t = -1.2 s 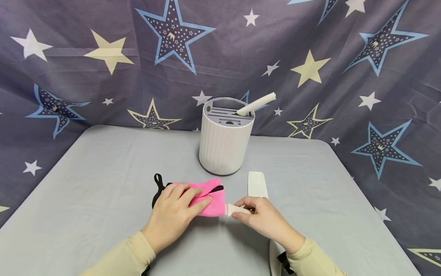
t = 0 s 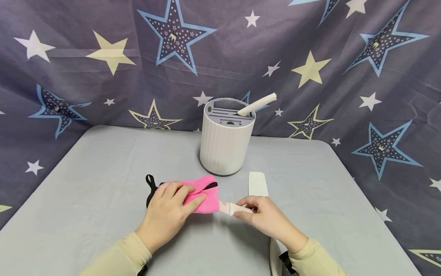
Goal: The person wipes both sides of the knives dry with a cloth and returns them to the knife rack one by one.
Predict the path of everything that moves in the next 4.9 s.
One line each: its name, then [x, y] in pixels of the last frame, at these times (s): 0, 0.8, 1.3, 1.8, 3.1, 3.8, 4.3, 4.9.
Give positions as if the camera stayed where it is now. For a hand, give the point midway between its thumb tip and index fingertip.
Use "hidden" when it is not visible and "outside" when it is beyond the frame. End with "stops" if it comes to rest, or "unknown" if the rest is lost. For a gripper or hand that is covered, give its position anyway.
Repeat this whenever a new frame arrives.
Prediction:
pink cloth with black trim: [191, 195] [197, 198] [190, 191] [186, 185] [190, 193] [197, 200] [199, 204] [206, 210]
small pale pink knife: [227, 208] [227, 209] [229, 204] [232, 200] [229, 189] [224, 190] [222, 190] [218, 187]
left hand: [192, 196] [198, 198] [191, 192] [185, 185] [174, 173] [181, 175] [184, 177] [192, 182]
right hand: [228, 211] [227, 211] [232, 208] [236, 206] [233, 197] [229, 199] [227, 198] [223, 195]

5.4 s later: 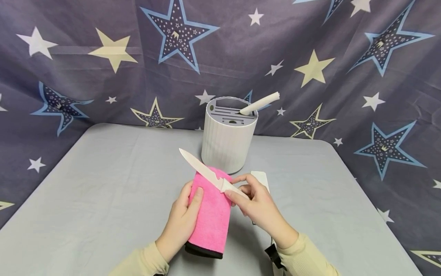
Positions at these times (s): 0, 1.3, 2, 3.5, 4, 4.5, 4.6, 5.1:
pink cloth with black trim: [210, 212] [202, 204] [192, 196] [181, 189] [188, 193] [197, 199] [197, 200] [202, 206]
small pale pink knife: [218, 182] [216, 191] [217, 196] [226, 197] [223, 193] [220, 190] stops
left hand: [197, 184] [186, 180] [173, 172] [163, 168] [171, 171] [180, 177] [181, 177] [187, 180]
right hand: [223, 188] [217, 201] [219, 205] [229, 204] [226, 200] [223, 198] stops

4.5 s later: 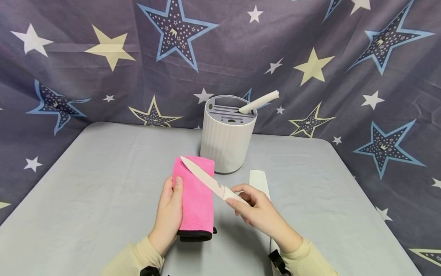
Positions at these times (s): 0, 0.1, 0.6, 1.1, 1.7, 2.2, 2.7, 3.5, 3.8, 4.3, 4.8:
pink cloth with black trim: [196, 199] [196, 199] [201, 205] [207, 211] [204, 206] [201, 200] [204, 201] [207, 203] [211, 209] [216, 217] [216, 218]
small pale pink knife: [219, 189] [219, 189] [217, 189] [220, 181] [224, 171] [221, 173] [215, 177] [218, 171] [220, 167] [225, 157] [225, 158]
left hand: [179, 176] [180, 177] [186, 180] [194, 184] [189, 181] [188, 178] [192, 180] [198, 183] [201, 187] [208, 194] [206, 194]
right hand: [222, 197] [221, 197] [218, 197] [221, 193] [226, 182] [221, 180] [213, 183] [215, 177] [217, 173] [222, 163] [222, 163]

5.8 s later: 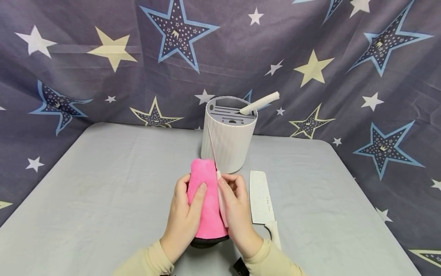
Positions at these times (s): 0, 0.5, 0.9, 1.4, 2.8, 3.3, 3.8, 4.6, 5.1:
pink cloth with black trim: [208, 202] [208, 204] [214, 213] [220, 220] [210, 211] [209, 210] [208, 208] [206, 202] [200, 195]
small pale pink knife: [218, 172] [218, 172] [225, 165] [233, 158] [233, 160] [228, 164] [225, 168] [217, 171] [213, 176]
left hand: [196, 180] [196, 183] [206, 191] [214, 197] [201, 189] [200, 188] [198, 185] [195, 180] [189, 174]
right hand: [215, 177] [215, 176] [223, 171] [231, 165] [225, 169] [220, 171] [215, 173] [211, 176] [207, 181]

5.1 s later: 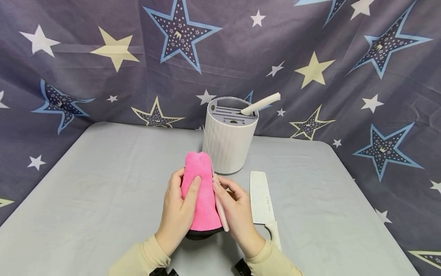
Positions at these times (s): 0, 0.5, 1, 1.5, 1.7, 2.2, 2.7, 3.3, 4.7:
pink cloth with black trim: [202, 194] [205, 198] [211, 205] [218, 215] [221, 219] [223, 222] [219, 218] [213, 210] [221, 223]
small pale pink knife: [214, 176] [216, 173] [222, 167] [229, 163] [232, 160] [234, 159] [231, 162] [225, 167] [234, 159]
left hand: [191, 174] [193, 177] [200, 183] [208, 190] [212, 194] [214, 197] [209, 193] [200, 185] [211, 196]
right hand: [208, 181] [211, 180] [217, 173] [223, 167] [226, 165] [228, 165] [225, 168] [219, 173] [228, 165]

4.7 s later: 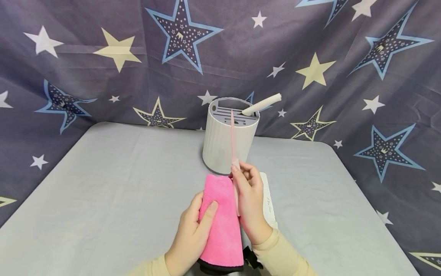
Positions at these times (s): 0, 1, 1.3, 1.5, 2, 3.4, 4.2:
pink cloth with black trim: [222, 222] [215, 219] [208, 217] [205, 217] [184, 213] [185, 218] [186, 219]
small pale pink knife: [235, 159] [244, 143] [251, 132] [256, 122] [257, 111] [252, 99] [244, 103]
left hand: [212, 196] [204, 194] [197, 191] [192, 190] [171, 187] [173, 192] [175, 193]
right hand: [229, 165] [241, 152] [248, 142] [254, 131] [258, 119] [255, 91] [247, 96]

